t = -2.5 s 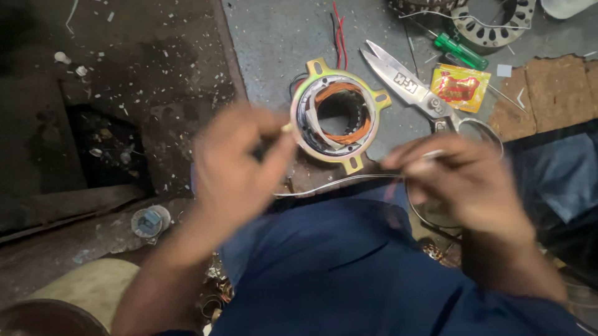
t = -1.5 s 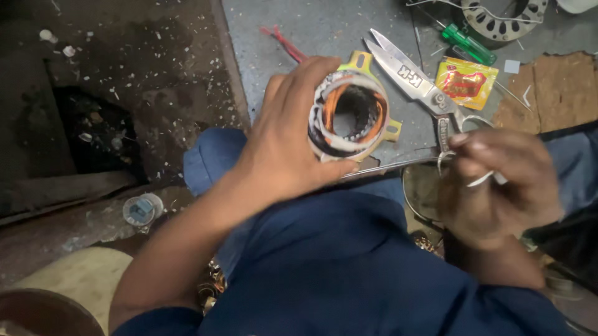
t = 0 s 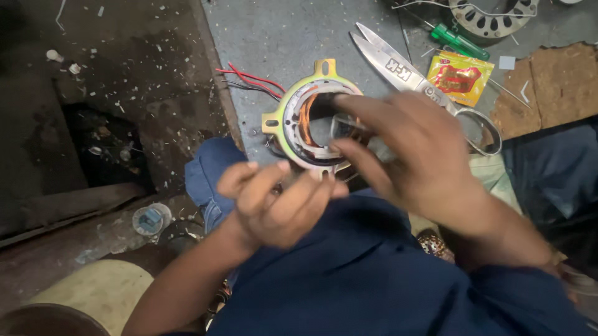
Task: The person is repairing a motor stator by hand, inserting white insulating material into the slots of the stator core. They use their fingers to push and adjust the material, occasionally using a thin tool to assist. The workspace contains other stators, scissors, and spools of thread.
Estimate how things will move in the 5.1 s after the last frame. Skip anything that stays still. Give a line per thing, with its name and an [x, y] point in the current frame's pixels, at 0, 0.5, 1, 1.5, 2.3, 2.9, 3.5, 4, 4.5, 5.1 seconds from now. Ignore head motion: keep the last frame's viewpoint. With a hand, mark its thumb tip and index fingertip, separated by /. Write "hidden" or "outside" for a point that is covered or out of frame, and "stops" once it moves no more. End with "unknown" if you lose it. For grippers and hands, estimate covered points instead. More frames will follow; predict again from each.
white lacing thread: [344, 126] [354, 192] [345, 160] [345, 162] [370, 167] [353, 175] [335, 161] [344, 163] [356, 173] [341, 154]
left hand: [339, 185]/[329, 177] [363, 167]/[366, 150] [83, 161]/[120, 132] [266, 163]/[286, 137] [316, 126]/[317, 119] [341, 157]/[334, 146] [338, 184]/[335, 177] [336, 175]/[338, 154] [309, 167]/[307, 170] [304, 144]/[309, 156]
right hand: [345, 146]/[346, 107] [354, 230]/[357, 222] [441, 211]/[438, 221] [381, 195]/[373, 205] [430, 205]/[427, 219] [355, 188]/[359, 178] [357, 178]/[345, 159] [369, 175]/[359, 167] [376, 203]/[379, 198] [401, 179]/[384, 189]

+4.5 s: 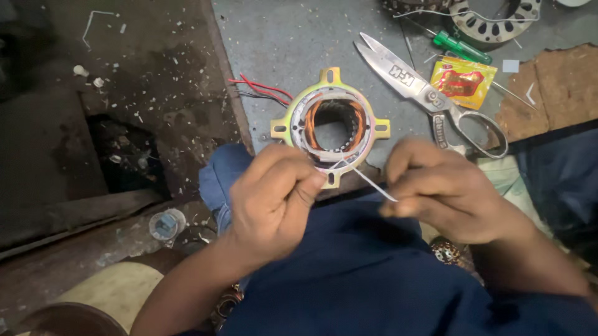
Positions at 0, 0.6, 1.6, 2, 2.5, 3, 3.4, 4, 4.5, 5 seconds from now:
white lacing thread: [363, 175] [348, 157] [357, 162] [370, 164] [372, 160] [371, 163] [374, 200] [443, 217] [490, 246] [447, 243]
left hand: [318, 170]/[316, 173] [312, 148]/[318, 159] [350, 176]/[332, 160] [359, 167]/[328, 139] [361, 169]/[330, 133] [327, 154]/[334, 151] [336, 172]/[338, 159] [340, 191]/[344, 172] [326, 200]/[346, 189] [319, 198]/[329, 187]
right hand: [382, 205]/[386, 200] [406, 180]/[391, 191] [366, 170]/[369, 156] [388, 170]/[375, 158] [375, 153]/[391, 156] [385, 161]/[396, 159] [392, 242]/[396, 226] outside outside unknown

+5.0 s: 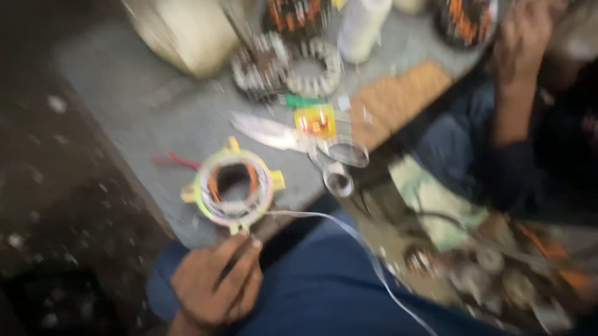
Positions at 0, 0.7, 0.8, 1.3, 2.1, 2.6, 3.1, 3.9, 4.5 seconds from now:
copper-wound stator with brass mounting ring: [234, 189] [235, 188] [236, 189] [259, 208] [260, 208] [262, 207] [263, 206] [262, 205] [270, 201]
white lacing thread: [379, 246] [344, 262] [337, 263] [353, 258] [365, 263] [324, 249] [328, 253] [324, 254] [334, 239]
left hand: [256, 254]/[258, 240] [258, 201]/[205, 162] [265, 200]/[206, 164] [295, 228]/[258, 217] [294, 230]/[267, 232] [294, 231]/[268, 233] [297, 228]/[270, 229] [296, 228]/[270, 228] [301, 235]/[283, 228]

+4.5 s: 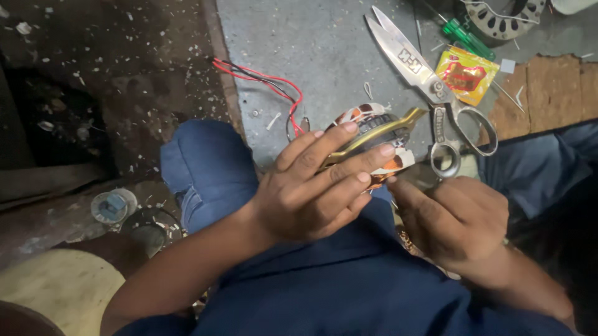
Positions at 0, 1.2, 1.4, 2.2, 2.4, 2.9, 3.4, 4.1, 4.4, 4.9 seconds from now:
copper-wound stator with brass mounting ring: [370, 143] [372, 144] [373, 142] [372, 144] [373, 143] [363, 131] [330, 104] [342, 105] [336, 105] [335, 104]
white lacing thread: [394, 210] [394, 209] [395, 209] [375, 197] [369, 194] [358, 187] [361, 192] [363, 176] [355, 193] [338, 167]
left hand: [361, 188]/[358, 177] [362, 184]/[364, 171] [362, 186]/[362, 174] [363, 182]/[363, 178] [360, 181]/[364, 178] [366, 170]/[352, 135] [338, 139]/[299, 70] [336, 146]/[358, 133] [331, 150]/[344, 136] [332, 148]/[338, 138]
right hand: [403, 192]/[397, 179] [399, 196]/[390, 178] [399, 189]/[392, 176] [400, 196]/[389, 178] [403, 196]/[388, 175] [400, 190]/[377, 157] [353, 121]/[320, 104] [434, 250]/[412, 258] [441, 231]/[433, 229] [375, 204]/[359, 201]

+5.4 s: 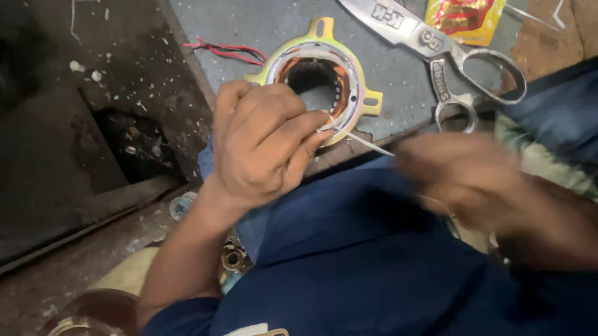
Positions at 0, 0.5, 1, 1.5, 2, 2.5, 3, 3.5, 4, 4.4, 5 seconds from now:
copper-wound stator with brass mounting ring: [311, 89] [321, 91] [324, 89] [372, 111] [382, 108] [381, 109] [377, 110] [350, 87] [341, 85] [334, 87] [327, 90]
white lacing thread: [372, 147] [397, 156] [412, 174] hidden hidden hidden hidden [367, 185] [362, 164] [391, 77] [408, 162]
left hand: [329, 132]/[324, 113] [331, 132]/[324, 119] [338, 124]/[321, 115] [370, 160]/[361, 161] [376, 167]/[370, 159] [373, 166]/[369, 159] [373, 162]/[372, 153] [362, 131]/[355, 120] [351, 123]/[337, 112] [344, 127]/[333, 107] [336, 137]/[345, 119]
right hand: [421, 209]/[414, 217] [477, 170]/[468, 160] [461, 202]/[459, 187] [475, 127]/[482, 126] [436, 128]/[430, 125] [443, 131]/[434, 131] [441, 143]/[418, 131] [408, 135]/[362, 109] [386, 113]/[363, 87] [392, 120]/[385, 119] [493, 177]/[486, 181]

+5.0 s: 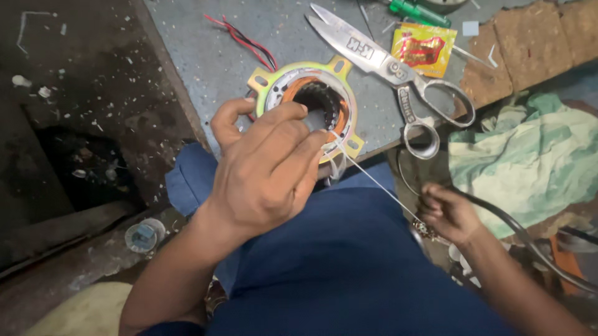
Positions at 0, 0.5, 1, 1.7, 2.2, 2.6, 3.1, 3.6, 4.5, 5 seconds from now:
copper-wound stator with brass mounting ring: [306, 110] [302, 110] [300, 111] [278, 95] [314, 110] [304, 104] [303, 104] [288, 87] [276, 90] [277, 91]
white lacing thread: [376, 182] [354, 172] [360, 160] [358, 169] [376, 198] [345, 166] [337, 161] [327, 154] [387, 177] [340, 148]
left hand: [315, 154]/[324, 138] [309, 151]/[314, 136] [312, 156]/[308, 134] [278, 132]/[269, 112] [307, 142]/[298, 131] [318, 145]/[298, 128] [320, 146]/[305, 126] [297, 119]/[282, 84] [286, 136]/[296, 116] [278, 138]/[297, 112]
right hand: [450, 195]/[444, 198] [387, 181]/[376, 182] [438, 201]/[405, 208] [445, 182]/[426, 176] [424, 185]/[419, 180] [392, 108]/[374, 110] [386, 140]/[359, 130] [341, 125]/[327, 120] [416, 203]/[411, 205] [343, 170]/[347, 161]

